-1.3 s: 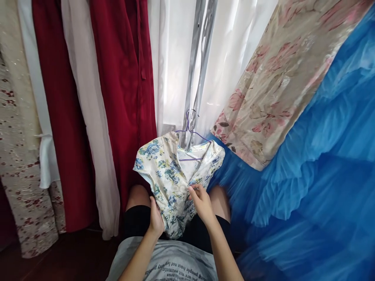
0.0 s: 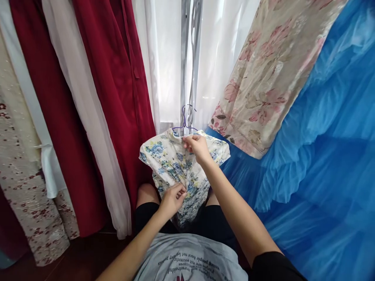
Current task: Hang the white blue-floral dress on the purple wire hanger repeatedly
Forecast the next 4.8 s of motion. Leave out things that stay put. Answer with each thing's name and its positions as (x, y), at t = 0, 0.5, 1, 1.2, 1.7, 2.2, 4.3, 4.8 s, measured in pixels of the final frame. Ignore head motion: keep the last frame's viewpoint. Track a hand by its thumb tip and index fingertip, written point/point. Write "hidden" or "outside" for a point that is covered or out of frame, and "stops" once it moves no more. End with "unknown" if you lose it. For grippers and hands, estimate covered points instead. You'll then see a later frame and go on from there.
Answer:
white blue-floral dress: (184, 172) (182, 177) (187, 178) (191, 187) (192, 202) (203, 186) (179, 172) (116, 196)
purple wire hanger: (185, 130) (185, 130) (185, 130) (185, 130) (185, 130) (185, 130) (167, 127) (133, 135)
left hand: (185, 191)/(185, 194) (182, 135)/(183, 138) unknown
right hand: (185, 137)/(185, 141) (185, 142)/(188, 147) (185, 172)/(188, 177) (211, 169)/(208, 174) (200, 183)/(197, 185) (225, 157)/(223, 153) (183, 131)/(191, 138) (182, 139)/(181, 135)

